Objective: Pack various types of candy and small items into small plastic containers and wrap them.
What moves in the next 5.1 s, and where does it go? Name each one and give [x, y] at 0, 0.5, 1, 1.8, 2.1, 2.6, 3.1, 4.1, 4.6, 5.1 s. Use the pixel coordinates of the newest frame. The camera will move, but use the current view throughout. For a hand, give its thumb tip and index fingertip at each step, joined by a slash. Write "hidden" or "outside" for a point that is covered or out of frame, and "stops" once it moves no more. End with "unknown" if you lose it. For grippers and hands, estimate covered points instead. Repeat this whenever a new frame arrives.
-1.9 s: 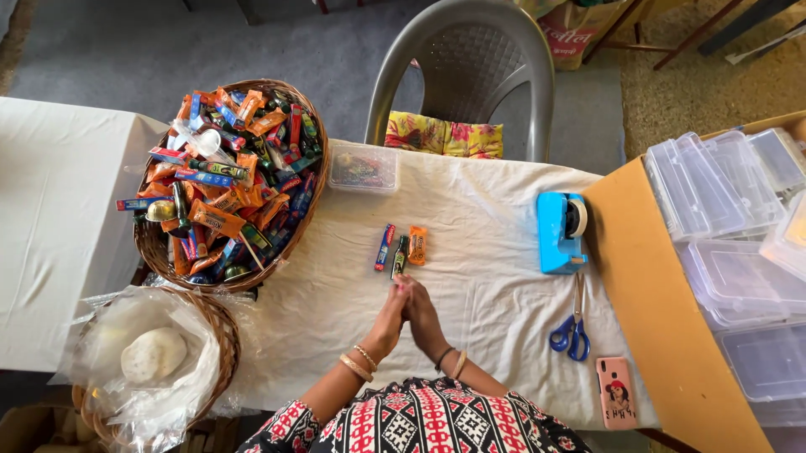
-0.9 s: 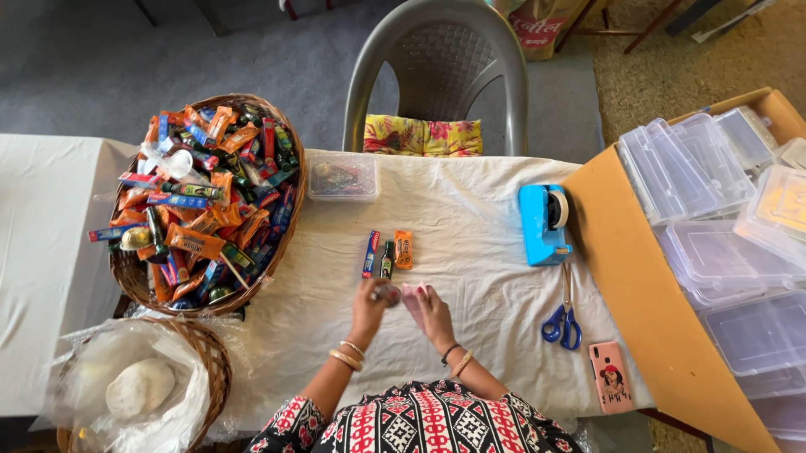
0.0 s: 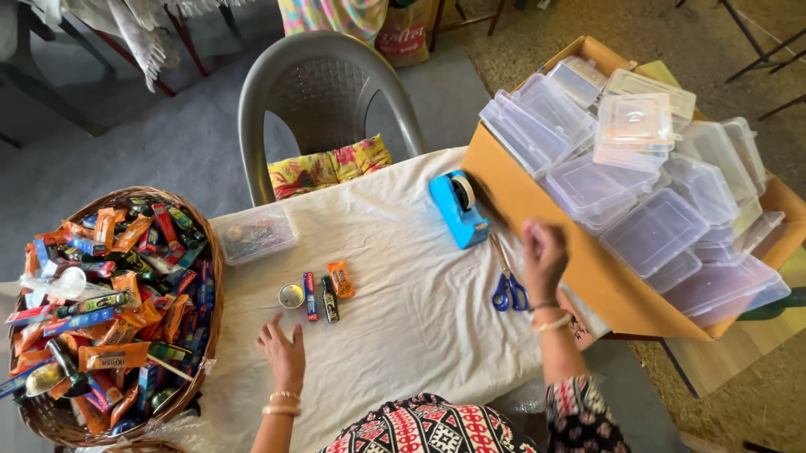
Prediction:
pink cloth: [535, 245] [582, 146] [538, 241] [323, 328] [387, 309] [384, 301] [368, 328] [378, 358] [384, 371] [407, 337]
clear plastic lidded container: [554, 113] [556, 98] [456, 205] [359, 314] [347, 327] [349, 322] [349, 299] [356, 375] [351, 359] [383, 308]
left hand: [300, 326]/[281, 312] [325, 354]/[318, 337] [336, 341]/[336, 312] [343, 328]/[330, 307] [349, 345]/[343, 327] [334, 347]/[331, 329] [335, 336]/[344, 322] [335, 340]/[338, 323] [379, 380]/[347, 341] [388, 342]/[373, 302]
right hand: [527, 227]/[526, 227] [575, 120]/[584, 121] [528, 213]/[526, 213] [325, 343]/[319, 303] [350, 307]/[350, 274] [382, 288]/[373, 271] [386, 303]/[356, 297] [364, 328]/[347, 325] [378, 356]/[376, 330] [413, 310]/[415, 294]

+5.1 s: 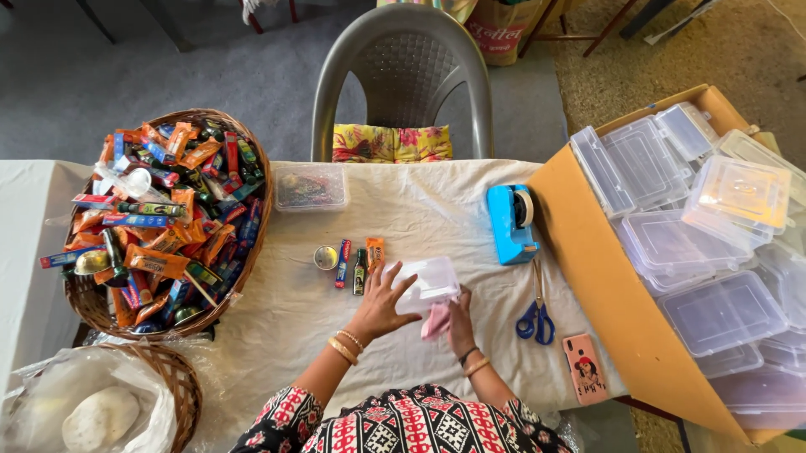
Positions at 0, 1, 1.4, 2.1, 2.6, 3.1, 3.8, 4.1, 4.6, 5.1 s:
pink cloth: [436, 320] [492, 282] [484, 286] stops
clear plastic lidded container: [426, 284] [417, 253] stops
round white stone: [101, 419] [101, 419] [101, 419] [101, 419] [123, 372] [108, 370] [84, 405] stops
small clear plastic bag: hidden hidden hidden hidden hidden [92, 373] [64, 391] [191, 341] [310, 307] [343, 336]
left hand: [419, 318]/[415, 276] [291, 384]/[292, 375] [105, 416]/[100, 416] [90, 383]/[87, 385] [95, 378]/[91, 377] [46, 388]/[54, 388] outside [134, 347]/[129, 356] [272, 305]/[266, 301] [327, 334]/[332, 326]
right hand: [447, 296]/[452, 282] [503, 254]/[511, 253] [473, 254]/[471, 251] [251, 314]/[246, 313] [141, 414]/[103, 367] [129, 396]/[121, 339] [142, 387]/[122, 359] [221, 311]/[200, 308] [347, 301]/[362, 306] [353, 336]/[360, 326]

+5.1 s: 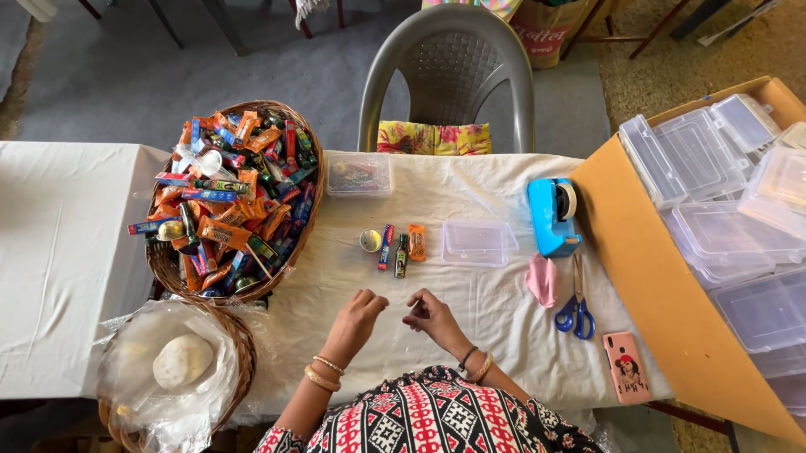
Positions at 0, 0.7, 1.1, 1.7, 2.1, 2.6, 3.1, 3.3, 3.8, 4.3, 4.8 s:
small dark green bottle: [401, 257] [401, 257] [401, 257] [401, 257] [386, 257] [375, 267] [371, 295] [372, 292] [362, 301] [362, 305] [352, 300]
orange packet: [417, 243] [417, 243] [417, 243] [417, 243] [417, 243] [417, 243] [417, 243] [417, 243] [417, 243] [417, 243] [400, 236]
small clear plastic bag: [394, 317] [390, 315] [381, 316] [372, 297] [371, 293] [376, 289] [371, 293] [369, 291] [364, 296] [365, 293] [359, 288]
left hand: [381, 313]/[385, 306] [378, 319]/[384, 313] [375, 311]/[375, 310] [366, 288]/[366, 283] [364, 286]/[365, 279] [372, 280]/[372, 274] [364, 271]/[362, 258] [357, 281]/[347, 275] [357, 270]/[354, 271] [359, 269]/[361, 267] [350, 267]/[345, 252]
right hand: [403, 318]/[410, 309] [394, 302]/[397, 306] [399, 247]/[384, 230] [398, 247]/[386, 229] [391, 259]/[390, 235] [386, 263]/[385, 251] [386, 285]/[382, 277] [387, 293]/[385, 277] [380, 301]/[378, 278] [385, 306]/[385, 294] [406, 238]/[404, 214]

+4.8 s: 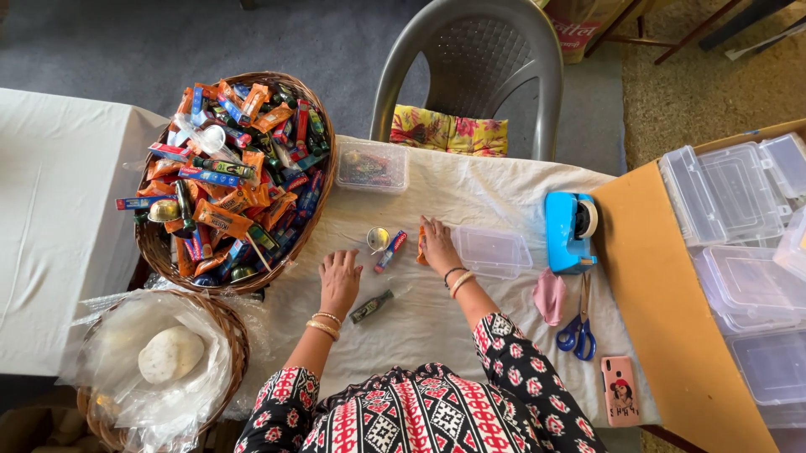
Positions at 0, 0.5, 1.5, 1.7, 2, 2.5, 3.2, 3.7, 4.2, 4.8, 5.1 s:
small blue and red box: [390, 250] [390, 250] [390, 250] [390, 250] [388, 254] [412, 260] [415, 284] [400, 261] [355, 276] stops
orange packet: [422, 245] [420, 262] [360, 288] stops
left hand: [361, 267]/[358, 251] [380, 283]/[396, 271] [336, 297]/[328, 280] [336, 295]/[332, 277] [339, 295]/[334, 277] [342, 302]/[333, 277] stops
right hand: [421, 242]/[422, 216] [426, 252]/[425, 243] [386, 271]/[374, 268] [382, 283]/[375, 277] [408, 248]/[403, 229] [426, 267]/[428, 252] [430, 282]/[427, 273] [416, 256]/[418, 248] [387, 255]/[380, 257] [378, 265]/[371, 258] [389, 262]/[377, 260]

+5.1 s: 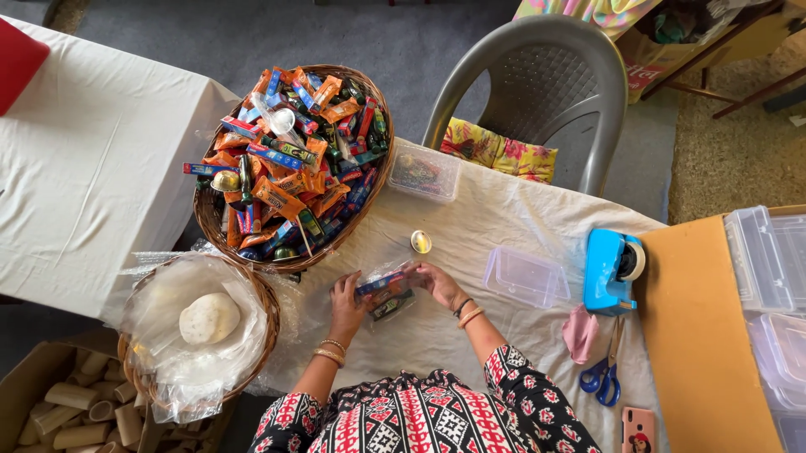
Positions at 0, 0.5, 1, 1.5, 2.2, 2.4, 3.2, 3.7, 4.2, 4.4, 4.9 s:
small blue and red box: [382, 282] [379, 281] [378, 279] [378, 278] [386, 271] hidden hidden hidden hidden [391, 282] [452, 310]
small dark green bottle: [392, 305] [392, 303] [392, 302] [392, 303] [399, 298] [399, 300] [396, 302] [393, 306] [390, 308] [410, 303] [466, 329]
orange packet: [387, 292] [386, 292] [385, 291] [383, 293] hidden hidden hidden hidden hidden [391, 295] [454, 326]
small round gold-lidded cup: [421, 242] [421, 242] [421, 242] [421, 242] [430, 262] [432, 267] [424, 271] [426, 277] [428, 282] [430, 286] [492, 323]
small clear plastic bag: [388, 289] [388, 287] [387, 286] [388, 288] [395, 284] [400, 289] [398, 295] [393, 298] [392, 295] [401, 291] [436, 304]
left hand: [367, 298]/[359, 271] [368, 300]/[361, 270] [369, 299]/[361, 271] [367, 301]/[363, 274] [388, 291]/[398, 268] [398, 278]/[412, 265] [408, 279]/[414, 272] [408, 275]/[412, 259] [396, 270]/[392, 262] [398, 270]/[397, 262] [438, 284]/[435, 281]
right hand: [420, 269]/[409, 265] [401, 273]/[400, 263] [395, 266]/[405, 265] [411, 262]/[410, 261] [423, 265]/[430, 249] [424, 272]/[425, 258] [420, 268]/[418, 262] [411, 274]/[407, 268] [407, 289]/[422, 266] [414, 290]/[416, 270] [450, 300]/[444, 281]

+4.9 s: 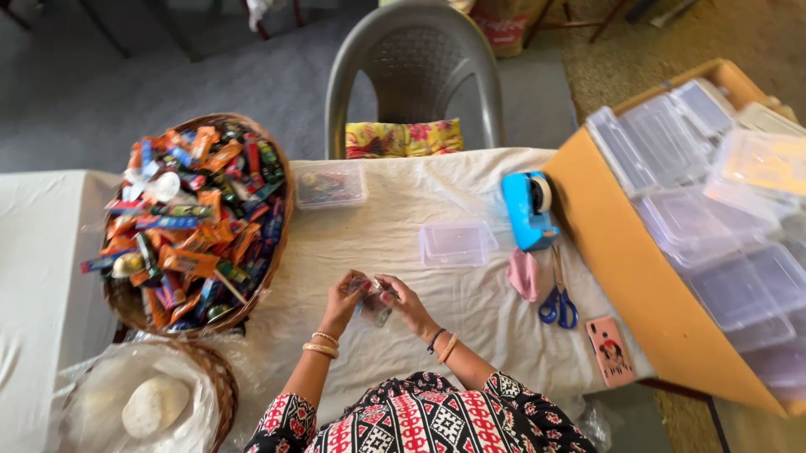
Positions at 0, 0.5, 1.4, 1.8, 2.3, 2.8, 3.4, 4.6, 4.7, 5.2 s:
small blue and red box: [393, 301] [457, 304] [445, 245] [446, 248] hidden hidden [433, 244] [416, 245] [409, 248] [405, 248]
small dark green bottle: [382, 315] [467, 333] [454, 267] [453, 269] [453, 268] [447, 267] hidden [421, 268] [413, 273] [407, 273]
orange packet: [394, 316] [458, 320] [444, 256] [446, 257] [448, 258] [440, 257] [431, 254] [412, 256] [404, 260] [399, 258]
small round gold-lidded cup: [413, 301] [469, 312] [458, 253] [459, 255] [460, 257] [448, 251] [448, 252] [432, 258] [424, 260] [420, 261]
clear plastic lidded container: [456, 244] [456, 244] [446, 248] [447, 252] [446, 250] [441, 251] [436, 253] [418, 254] [409, 258] [404, 259]
small clear plastic bag: [374, 302] [460, 317] [451, 255] [452, 259] [453, 261] [446, 257] [440, 254] [422, 257] [413, 260] [408, 261]
left hand: [370, 283]/[368, 282] [439, 274]/[443, 231] [438, 267]/[438, 262] [438, 272]/[452, 255] [441, 275]/[445, 248] [436, 279]/[432, 256] [419, 284]/[440, 268] [402, 274]/[385, 257] [393, 278]/[378, 259] [386, 279]/[372, 261]
right hand: [382, 294]/[373, 279] [475, 299]/[472, 294] [475, 241]/[475, 242] [472, 248]/[471, 241] [478, 260]/[470, 244] [471, 260]/[477, 248] [466, 267]/[469, 246] [447, 276]/[453, 255] [438, 280]/[444, 261] [432, 279]/[437, 264]

